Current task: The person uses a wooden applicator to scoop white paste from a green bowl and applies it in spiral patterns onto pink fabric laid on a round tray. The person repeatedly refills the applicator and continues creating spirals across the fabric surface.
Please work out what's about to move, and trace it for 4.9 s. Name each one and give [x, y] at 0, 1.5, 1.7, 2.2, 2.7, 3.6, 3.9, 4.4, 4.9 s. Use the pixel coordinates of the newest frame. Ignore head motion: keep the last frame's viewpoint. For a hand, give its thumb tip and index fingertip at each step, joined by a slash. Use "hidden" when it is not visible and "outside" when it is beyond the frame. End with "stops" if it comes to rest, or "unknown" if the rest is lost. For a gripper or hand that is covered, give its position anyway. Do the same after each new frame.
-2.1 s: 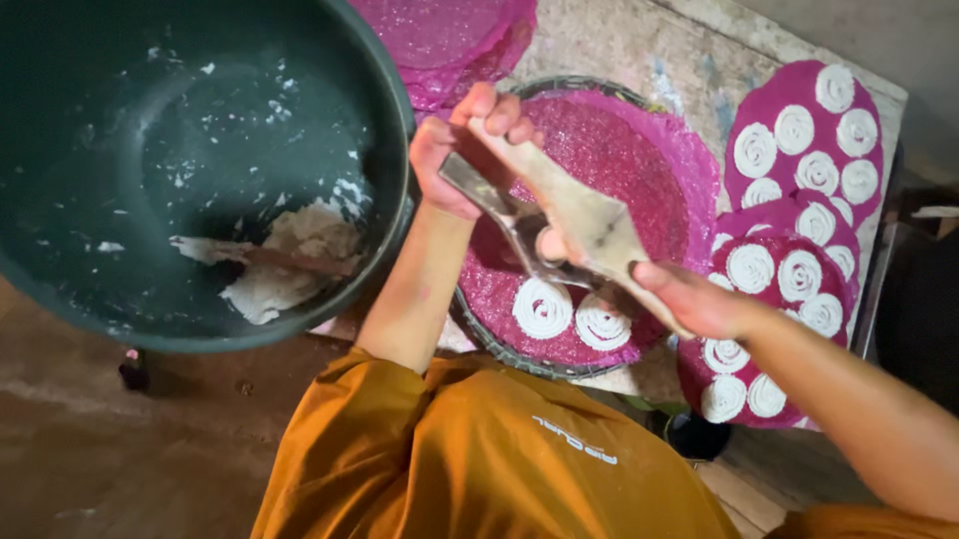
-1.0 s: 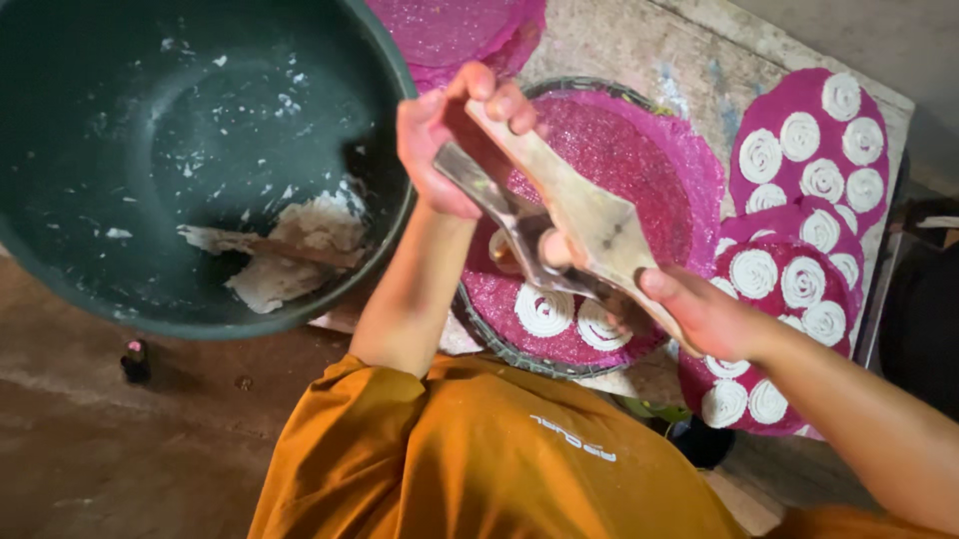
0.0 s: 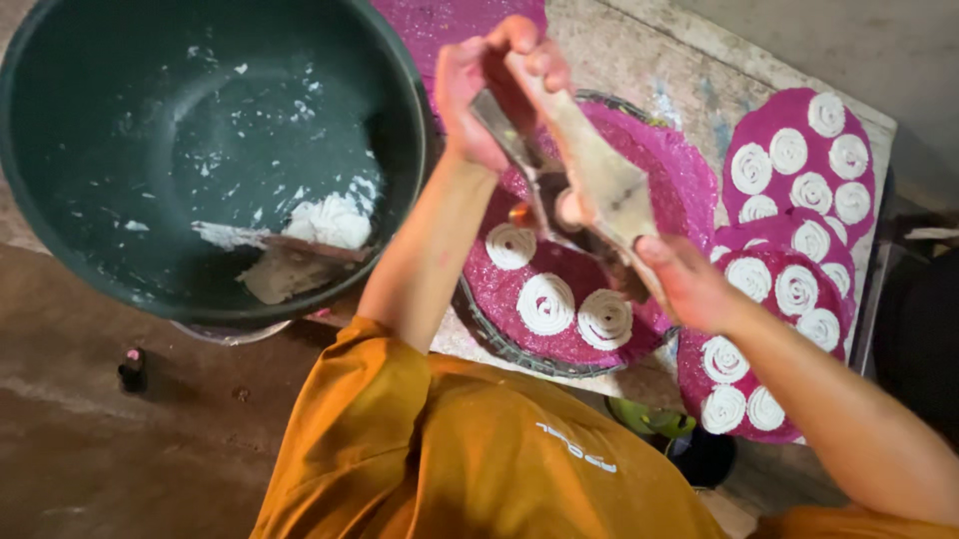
wooden dough press with orange nozzle: [589, 198] [690, 248] [702, 262] [717, 274] [714, 272] [624, 267] [748, 269] [691, 255] [688, 250]
round tray lined with pink mesh: [581, 234] [581, 234] [581, 234] [581, 234] [575, 234] [613, 224] [600, 229] [588, 221] [605, 220]
left hand: [472, 40]/[516, 52] [539, 241]/[549, 225] [542, 238]/[548, 229] [506, 202]/[518, 201] [489, 177]/[463, 136] [485, 123]/[549, 104] [520, 229]/[503, 211] [482, 236]/[436, 175] [540, 206]/[494, 149]
right hand: [647, 238]/[615, 272] [727, 318]/[670, 286] [736, 332]/[673, 295] [742, 344]/[674, 303] [741, 343]/[673, 304] [664, 314]/[630, 327] [806, 344]/[688, 309] [748, 319]/[658, 293] [740, 311]/[666, 289]

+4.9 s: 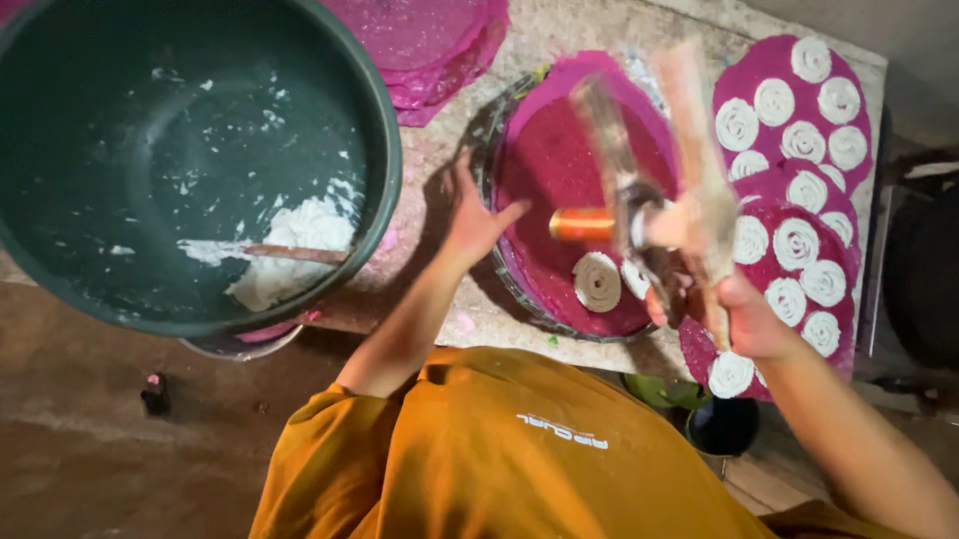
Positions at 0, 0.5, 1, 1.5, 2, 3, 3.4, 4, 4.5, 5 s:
wooden dough press with orange nozzle: [667, 225] [749, 249] [605, 252] [559, 221] [564, 226] [560, 221] [579, 183] [630, 186] [641, 170] [673, 212]
left hand: [520, 195]/[468, 144] [483, 243]/[495, 220] [460, 179]/[524, 132] [423, 141]/[449, 148] [411, 138]/[448, 150] [401, 117]/[447, 134] [432, 64]/[480, 84] [496, 67]/[540, 86] [558, 209]/[572, 180] [502, 212]/[504, 191]
right hand: [722, 282]/[651, 267] [798, 319]/[698, 292] [668, 278]/[628, 312] [612, 240]/[605, 261] [625, 243]/[623, 260] [620, 244]/[614, 273] [633, 210]/[630, 236] [685, 219]/[678, 244] [692, 217]/[670, 235] [716, 272]/[660, 261]

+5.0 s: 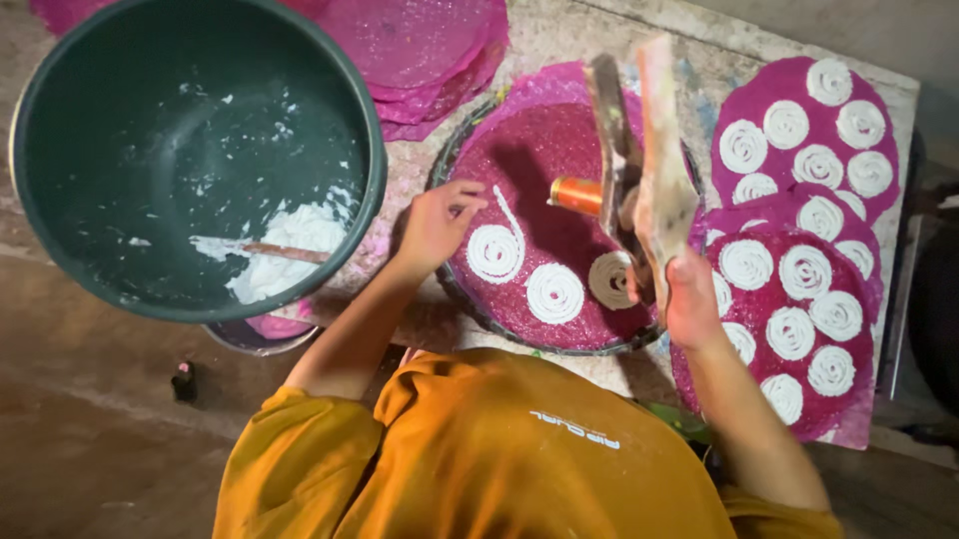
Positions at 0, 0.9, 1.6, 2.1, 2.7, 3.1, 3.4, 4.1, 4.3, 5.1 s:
wooden dough press with orange nozzle: [644, 202] [707, 239] [706, 242] [611, 203] [587, 185] [607, 179] [613, 198] [630, 196] [626, 163] [657, 130]
left hand: [479, 205]/[481, 185] [457, 238]/[456, 232] [449, 250]/[463, 229] [489, 84]/[527, 112] [467, 76]/[501, 114] [478, 63]/[512, 101] [488, 85]/[517, 121] [514, 82]/[538, 116] [511, 44]/[539, 75] outside/[579, 23]
right hand: [684, 263]/[637, 254] [729, 308]/[674, 268] [728, 312]/[675, 277] [667, 223]/[659, 278] [638, 211]/[636, 227] [654, 199]/[657, 199] [663, 221]/[661, 251] [682, 220]/[682, 256] [670, 188]/[673, 189] [702, 173]/[698, 194]

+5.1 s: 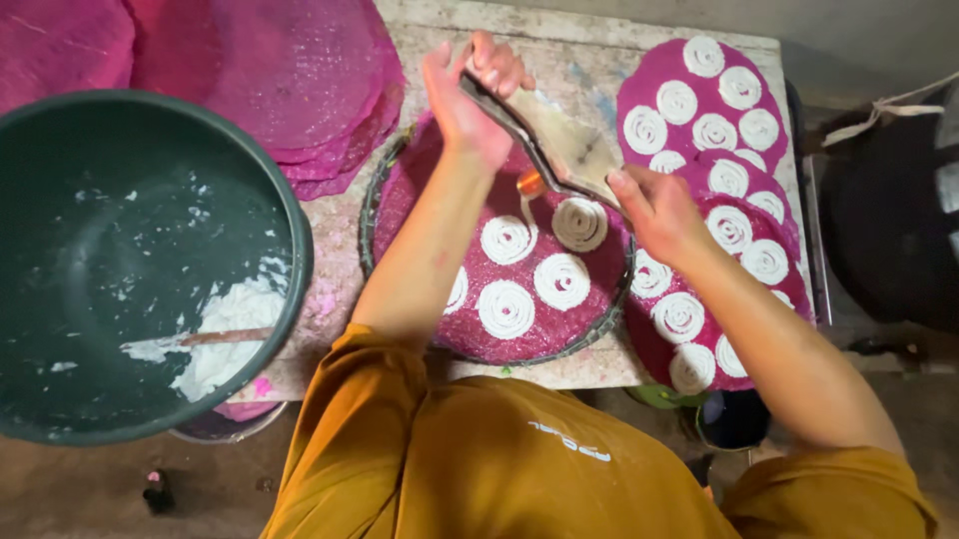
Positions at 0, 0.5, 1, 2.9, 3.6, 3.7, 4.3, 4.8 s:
wooden dough press with orange nozzle: [569, 147] [586, 117] [664, 192] outside outside outside outside outside
wooden spatula: [201, 340] [201, 340] [201, 340] [201, 340] [212, 382] [214, 384] [227, 396] [195, 472]
left hand: [444, 48]/[478, 66] [522, 168]/[522, 142] [476, 225]/[477, 215] unknown
right hand: [617, 177]/[621, 195] [627, 153]/[629, 190] [695, 247]/[653, 251] outside [208, 411]/[194, 402] [210, 411]/[185, 407] [207, 437]/[200, 428] [174, 513]/[167, 493]

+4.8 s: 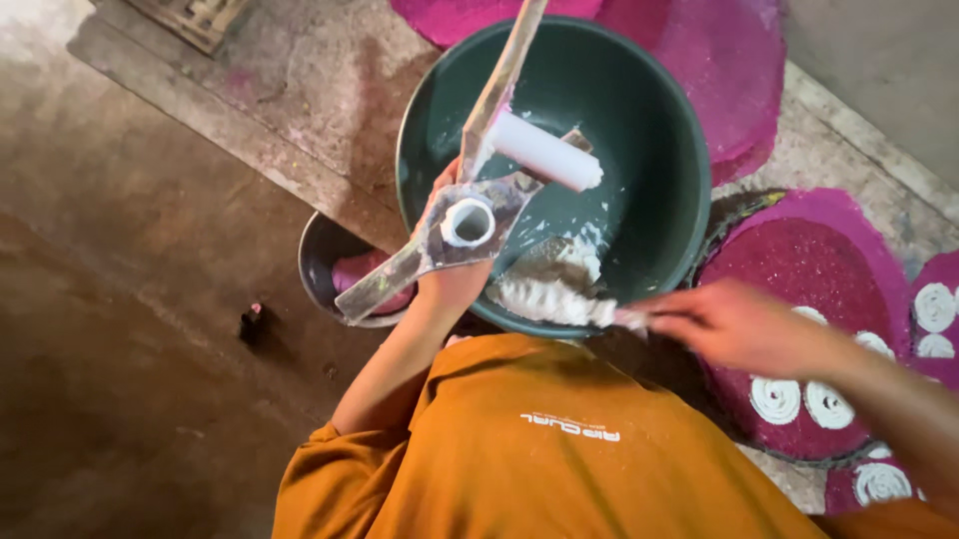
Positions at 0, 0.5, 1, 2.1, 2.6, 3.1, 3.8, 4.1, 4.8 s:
wooden dough press with orange nozzle: [477, 198] [539, 222] [530, 217] [440, 154] [490, 146] [443, 80] [782, 407] [889, 363] outside
round tray lined with pink mesh: [802, 322] [802, 322] [802, 322] [802, 322] [802, 322] [802, 322] [802, 322] [802, 322] [782, 295]
wooden spatula: [599, 311] [571, 240] [568, 236] [604, 178] [579, 164] [526, 255] [517, 230] stops
left hand: [518, 217]/[481, 165] [549, 254]/[543, 195] [534, 248]/[527, 193] [482, 145]/[452, 95] [501, 151]/[493, 118] [473, 143]/[467, 107] [747, 414]/[759, 381] [859, 400]/[896, 377] [690, 248]/[671, 223]
right hand: [654, 328]/[620, 312] [602, 273]/[592, 245] [590, 274]/[586, 263] [674, 244]/[662, 211] [601, 244]/[596, 203] [577, 269]/[559, 236] [847, 466]/[879, 440] outside outside/[906, 355]

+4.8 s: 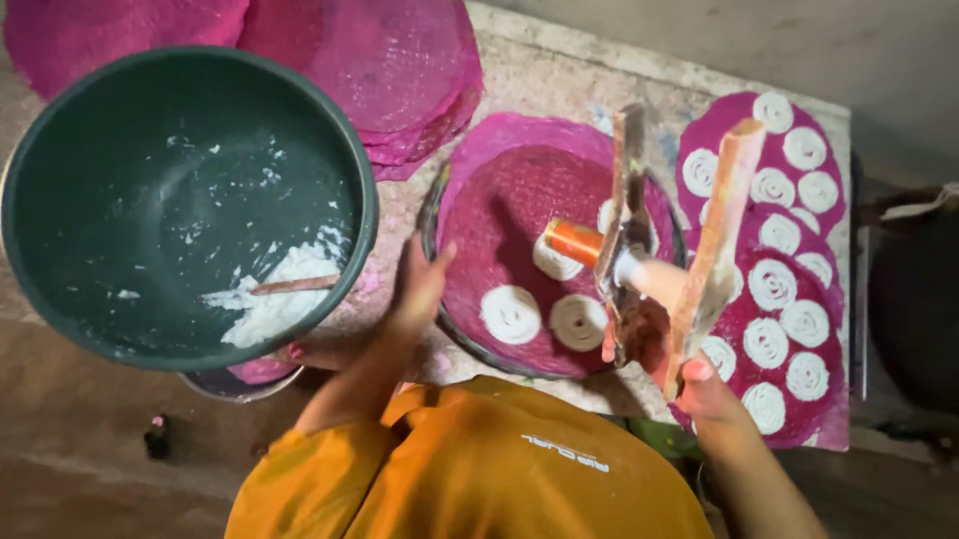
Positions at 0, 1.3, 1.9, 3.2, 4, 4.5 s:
wooden dough press with orange nozzle: [659, 277] [577, 302] [578, 286] [590, 242] [592, 273] [586, 242]
round tray lined with pink mesh: [554, 252] [555, 217] stops
left hand: [454, 244]/[432, 223] [435, 225]/[501, 162] [476, 192]/[504, 189] [476, 105]/[515, 129] [487, 150]/[524, 162] [494, 119]/[524, 130]
right hand: [707, 368]/[617, 302] [657, 340]/[582, 344] [639, 326]/[618, 351] [657, 309]/[627, 304] [660, 328]/[626, 344] [636, 288]/[610, 296]

